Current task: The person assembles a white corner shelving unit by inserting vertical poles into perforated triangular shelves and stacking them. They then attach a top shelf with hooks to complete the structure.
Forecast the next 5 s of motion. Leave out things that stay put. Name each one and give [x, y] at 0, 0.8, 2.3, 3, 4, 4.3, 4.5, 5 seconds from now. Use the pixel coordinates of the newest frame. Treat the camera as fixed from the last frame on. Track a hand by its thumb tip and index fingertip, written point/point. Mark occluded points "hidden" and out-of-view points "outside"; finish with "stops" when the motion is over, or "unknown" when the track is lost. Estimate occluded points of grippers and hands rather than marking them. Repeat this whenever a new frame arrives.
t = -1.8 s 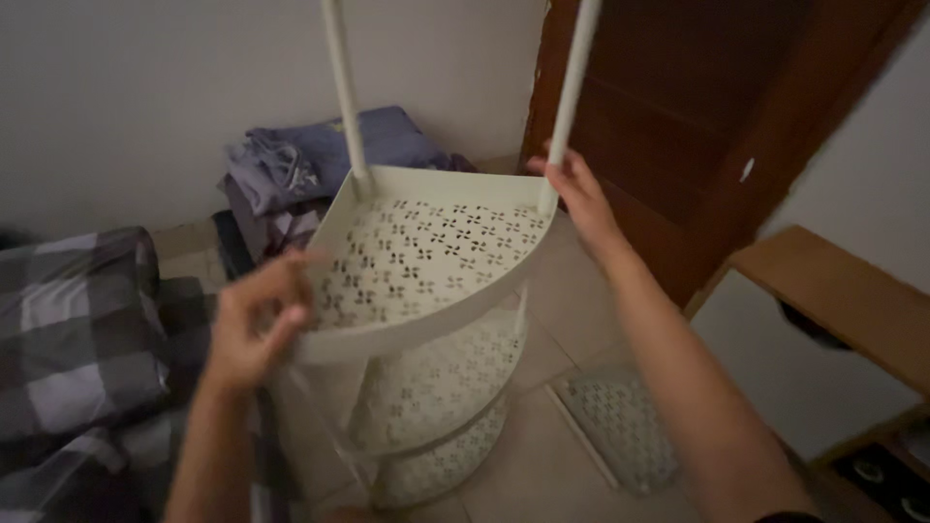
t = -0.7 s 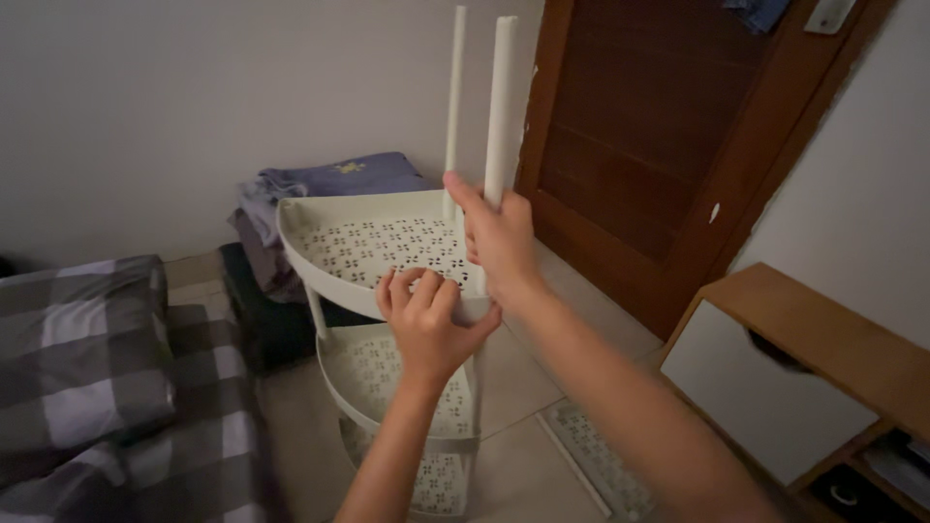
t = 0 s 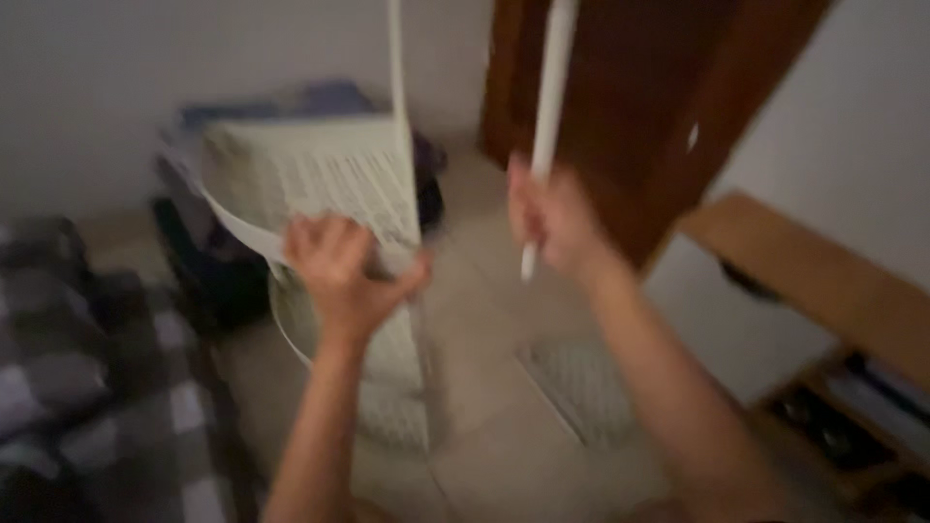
white perforated corner shelf: [323, 189] [309, 214] [275, 186] [307, 187] [315, 237] [304, 234] [304, 234] [310, 226]
white perforated corner shelf: [371, 337] [411, 290] [265, 353] [311, 342] [365, 333] [354, 336] [354, 336] [333, 360]
white perforated corner shelf: [389, 414] [435, 346] [340, 428] [383, 416] [429, 355] [428, 369] [428, 369] [336, 433]
white plastic pole: [548, 123] [525, 398] [509, 411] [509, 411] hidden hidden hidden hidden
white plastic pole: [398, 80] [414, 122] outside outside [524, 378] [526, 370] [504, 448] [504, 448]
white plastic pole: hidden [426, 204] [407, 305] [427, 308] [436, 303] [439, 301] [439, 301] [433, 330]
white plastic pole: [418, 341] [403, 354] [171, 352] [208, 342] [256, 372] [229, 365] [229, 365] [207, 368]
white plastic pole: hidden hidden [218, 457] [262, 441] hidden hidden hidden [270, 445]
left hand: [425, 249]/[366, 254] [395, 280]/[343, 286] [406, 229]/[369, 187] [442, 218]/[408, 208] [450, 257]/[394, 269] [443, 299]/[406, 273] [435, 330]/[394, 304] [449, 297]/[438, 270]
right hand: [528, 181]/[538, 205] [532, 421]/[529, 399] [404, 63]/[420, 110] outside [543, 430]/[541, 417] [539, 424]/[541, 406] [521, 373]/[524, 350] [430, 296]/[418, 244]

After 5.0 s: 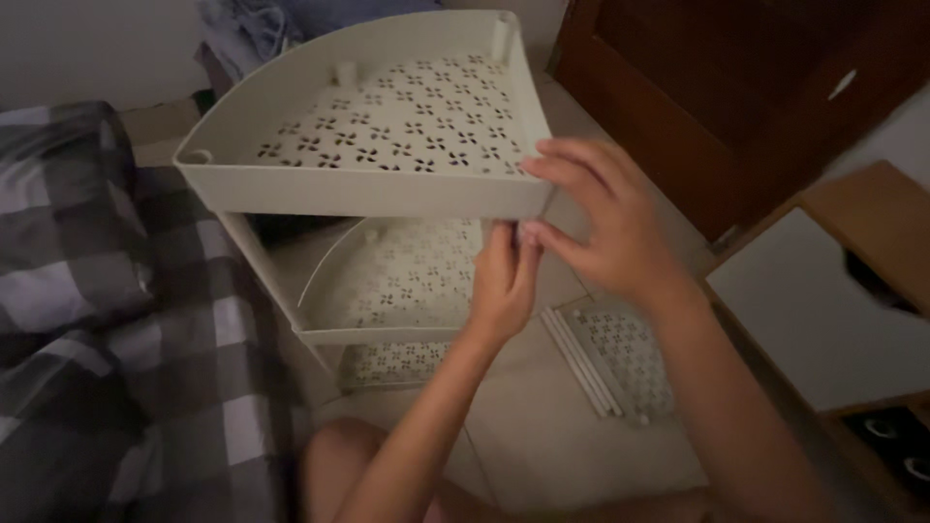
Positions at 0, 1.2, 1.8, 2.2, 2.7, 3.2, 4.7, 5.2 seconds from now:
white perforated corner shelf: [385, 123] [521, 141] [528, 132] [522, 121] [535, 132] [552, 136] [515, 124] [509, 180]
white perforated corner shelf: [400, 283] [465, 301] [462, 295] [477, 293] [508, 302] [515, 308] [485, 291] [478, 344]
white perforated corner shelf: [392, 363] [440, 382] [436, 374] [458, 381] [487, 392] [432, 395] [474, 380] [458, 422]
white plastic pole: hidden hidden hidden [556, 233] hidden hidden [348, 223] [383, 341]
white plastic pole: [509, 269] [567, 312] [581, 296] [608, 292] [605, 274] hidden [505, 228] hidden
white plastic pole: [262, 269] [355, 218] [360, 215] [376, 249] [453, 309] [487, 309] [657, 252] hidden
white plastic pole: hidden hidden hidden [532, 393] [551, 357] hidden hidden hidden
white plastic pole: [323, 363] [375, 340] [378, 336] [383, 373] hidden hidden hidden hidden
left hand: [534, 233]/[524, 200] [599, 262]/[598, 240] [576, 292]/[544, 238] [357, 199]/[359, 177] [462, 265]/[468, 258] [497, 278]/[496, 276] [323, 156]/[334, 137] [370, 309]/[392, 281]
right hand: [522, 227]/[524, 159] [605, 254]/[611, 204] [618, 256]/[618, 209] [662, 208]/[674, 163] [608, 246]/[611, 168] [537, 241]/[543, 195] [763, 169]/[718, 100] [532, 226]/[534, 177]

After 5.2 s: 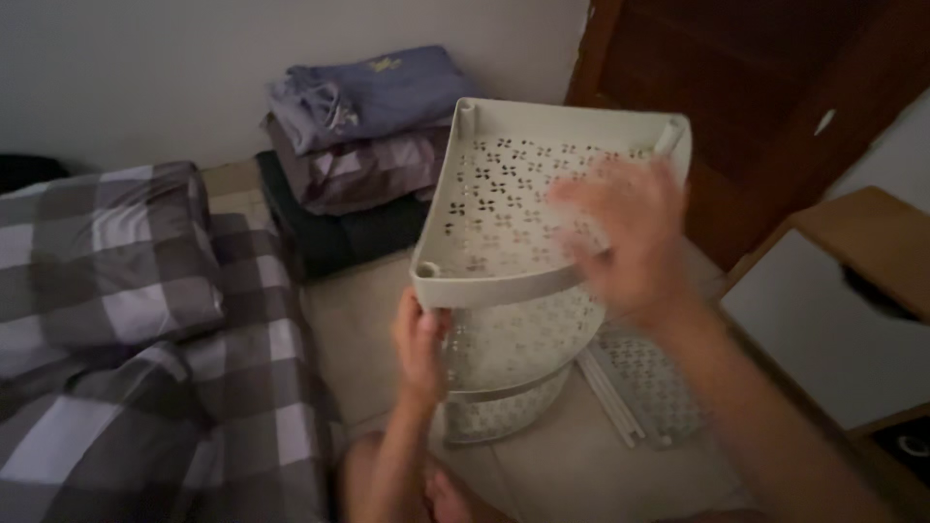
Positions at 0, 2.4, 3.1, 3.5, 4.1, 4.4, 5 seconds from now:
white perforated corner shelf: [538, 200] [716, 366] stops
white perforated corner shelf: [516, 341] hidden [470, 304] [491, 297] [504, 301] [516, 304] [516, 309]
white perforated corner shelf: [501, 411] hidden [480, 393] [458, 371] [474, 380] [478, 372] [477, 363]
white plastic pole: [436, 341] hidden [389, 356] [580, 350] [610, 328] [747, 262] [596, 411]
white plastic pole: hidden hidden [375, 199] [389, 248] [401, 249] [417, 242] [410, 249]
white plastic pole: hidden hidden [538, 179] [498, 161] [499, 159] [528, 161] [529, 162]
white plastic pole: hidden hidden hidden [419, 344] [434, 356] [442, 342] [451, 341]
right hand: [558, 235]/[558, 197] [639, 381]/[638, 366] [524, 362]/[525, 336] [563, 362]/[550, 360] [575, 328]/[584, 352] [677, 284]/[674, 305] [608, 431]/[606, 405]

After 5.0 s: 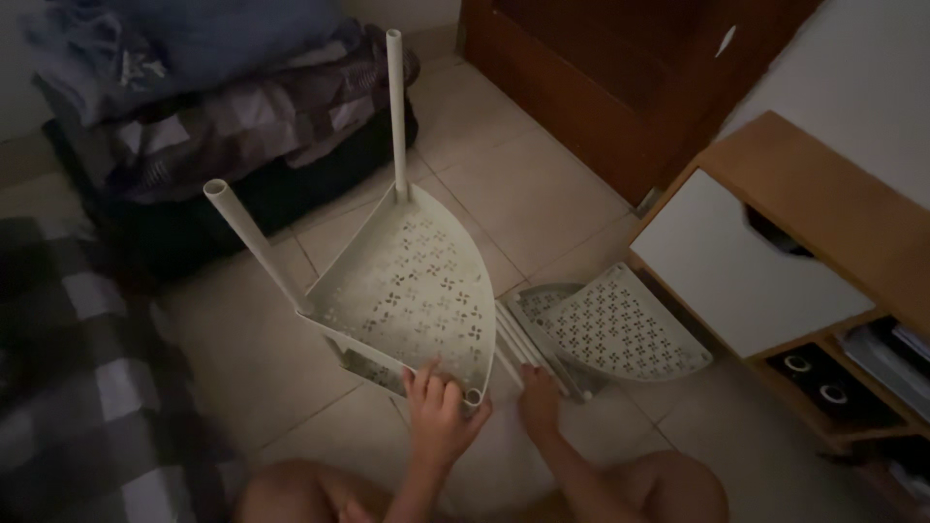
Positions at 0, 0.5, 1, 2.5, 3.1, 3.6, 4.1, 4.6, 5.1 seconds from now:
white perforated corner shelf: [410, 298] [429, 292] [405, 295] [380, 333] [387, 331] [403, 312] [400, 311] [402, 330] [401, 308]
white perforated corner shelf: [371, 369] [373, 361] [396, 383] [341, 426] [357, 417] [379, 410] [400, 413] [414, 434] [351, 399]
white plastic pole: [259, 247] [290, 248] [268, 281] [596, 246] [503, 356] hidden hidden hidden hidden
white plastic pole: [398, 116] [407, 112] [342, 114] [188, 341] [174, 348] [251, 346] [295, 317] [314, 375] [441, 378]
left hand: [483, 395]/[459, 392] [474, 386]/[417, 357] [316, 318]/[318, 310] [475, 402]/[445, 403] [478, 404]/[449, 405] [502, 387]/[482, 354] [357, 413]/[285, 404] [352, 447]/[326, 420] [431, 429]/[411, 405]
right hand: [529, 392]/[526, 366] [525, 327]/[529, 313] [502, 381]/[499, 365] [530, 301]/[544, 320] [525, 390]/[521, 369] [515, 391]/[513, 365] [525, 308]/[533, 292] [246, 440]/[286, 421] [388, 413]/[411, 425]

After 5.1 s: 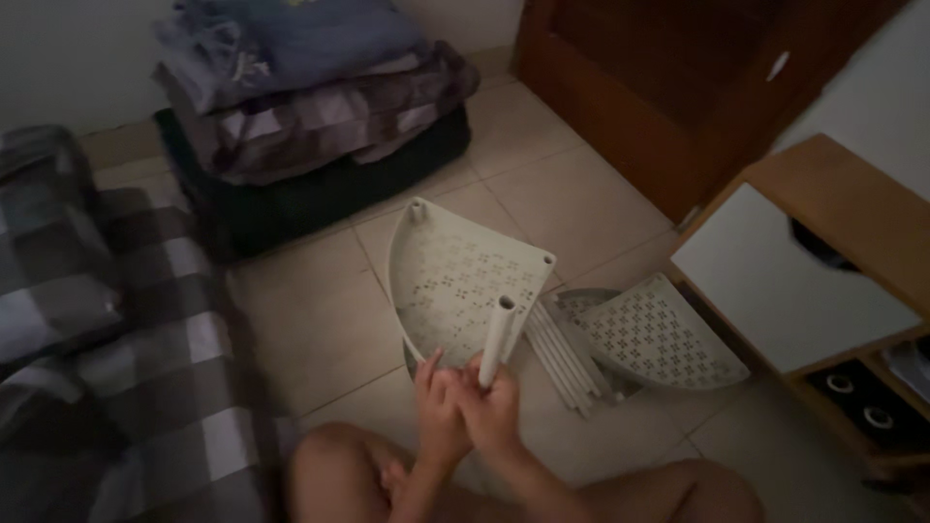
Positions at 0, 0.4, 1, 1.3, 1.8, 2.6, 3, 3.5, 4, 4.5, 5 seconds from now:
white perforated corner shelf: [462, 283] [458, 285] [432, 277] [430, 278] [432, 274] [431, 279] [428, 285] [438, 285] [448, 286] [443, 277] [435, 304]
white perforated corner shelf: [413, 360] [444, 349] [489, 332] [492, 321] [490, 325] [418, 370] [412, 377] [411, 381] [409, 381] [434, 371] [399, 384]
white plastic pole: [494, 349] [528, 327] [545, 357] [541, 345] [545, 338] [537, 372] stops
white plastic pole: hidden hidden hidden hidden hidden hidden hidden hidden hidden [507, 364] [469, 408]
white plastic pole: hidden hidden hidden hidden hidden hidden hidden hidden hidden [362, 370] [333, 348]
left hand: [482, 394]/[466, 369] [484, 394]/[461, 377] [480, 360]/[453, 363] [478, 363]/[452, 364] [479, 364]/[454, 365] [476, 405]/[441, 379] [473, 390]/[471, 375] [465, 389]/[469, 385] [464, 391]/[458, 388] [413, 379]/[357, 368] [479, 397]/[474, 378]
right hand: [450, 370]/[468, 382] [478, 352]/[484, 360] [530, 411]/[538, 411] [553, 388]/[559, 371] [556, 387]/[558, 356] [519, 394]/[526, 351] [464, 392]/[459, 365] [454, 394]/[453, 371] [459, 399]/[457, 367] [525, 337]/[515, 323] [476, 399]/[473, 377]

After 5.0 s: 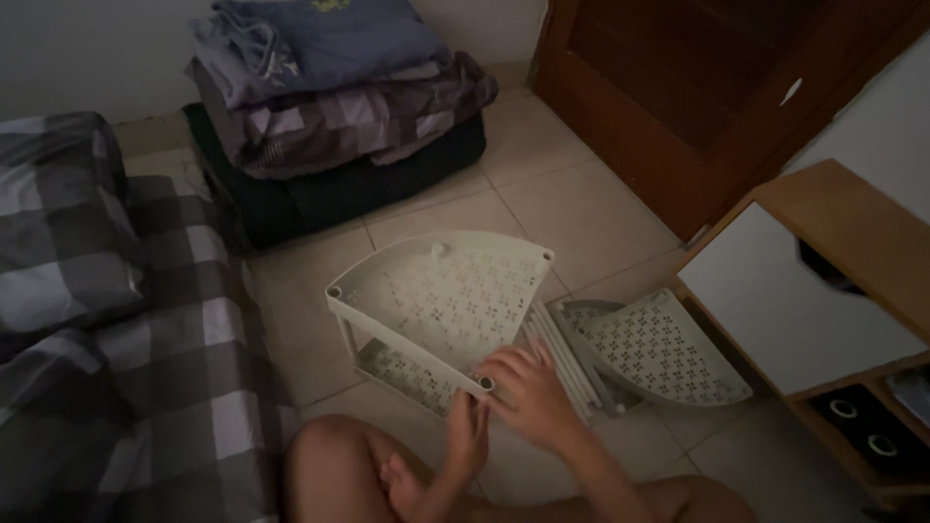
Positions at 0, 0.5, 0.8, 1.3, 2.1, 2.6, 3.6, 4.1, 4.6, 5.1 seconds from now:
white perforated corner shelf: [448, 302] [472, 301] [481, 292] [473, 281] [467, 287] [465, 288] [518, 294] [652, 309] [668, 324] [659, 329]
white perforated corner shelf: [407, 378] [410, 364] [407, 351] [460, 367] [428, 362] [426, 362] [440, 348] [471, 326] [471, 329] [461, 333]
white plastic pole: hidden hidden hidden [535, 373] [477, 410] [476, 409] [488, 388] stops
white plastic pole: [474, 407] [458, 406] [440, 397] [392, 355] [381, 316] [379, 312] [386, 309] [394, 306] [393, 306] [384, 313]
white plastic pole: [346, 337] [369, 300] [383, 279] hidden hidden hidden [472, 211] [481, 230] [480, 229] [469, 237]
left hand: [485, 398]/[480, 378] [470, 398]/[467, 394] [456, 384]/[452, 383] [457, 387]/[428, 370] [509, 399]/[506, 402] [508, 395]/[503, 408] [501, 378]/[501, 386] [503, 370]/[497, 396] [501, 372]/[494, 397] [501, 381]/[494, 399]
right hand: [482, 397]/[480, 375] [459, 396]/[464, 371] [459, 401]/[461, 353] [545, 361]/[547, 350] [486, 400]/[491, 383] [485, 396]/[490, 384] [549, 396]/[561, 392] [683, 404]/[682, 391] [707, 410]/[704, 398] [704, 412]/[723, 378]

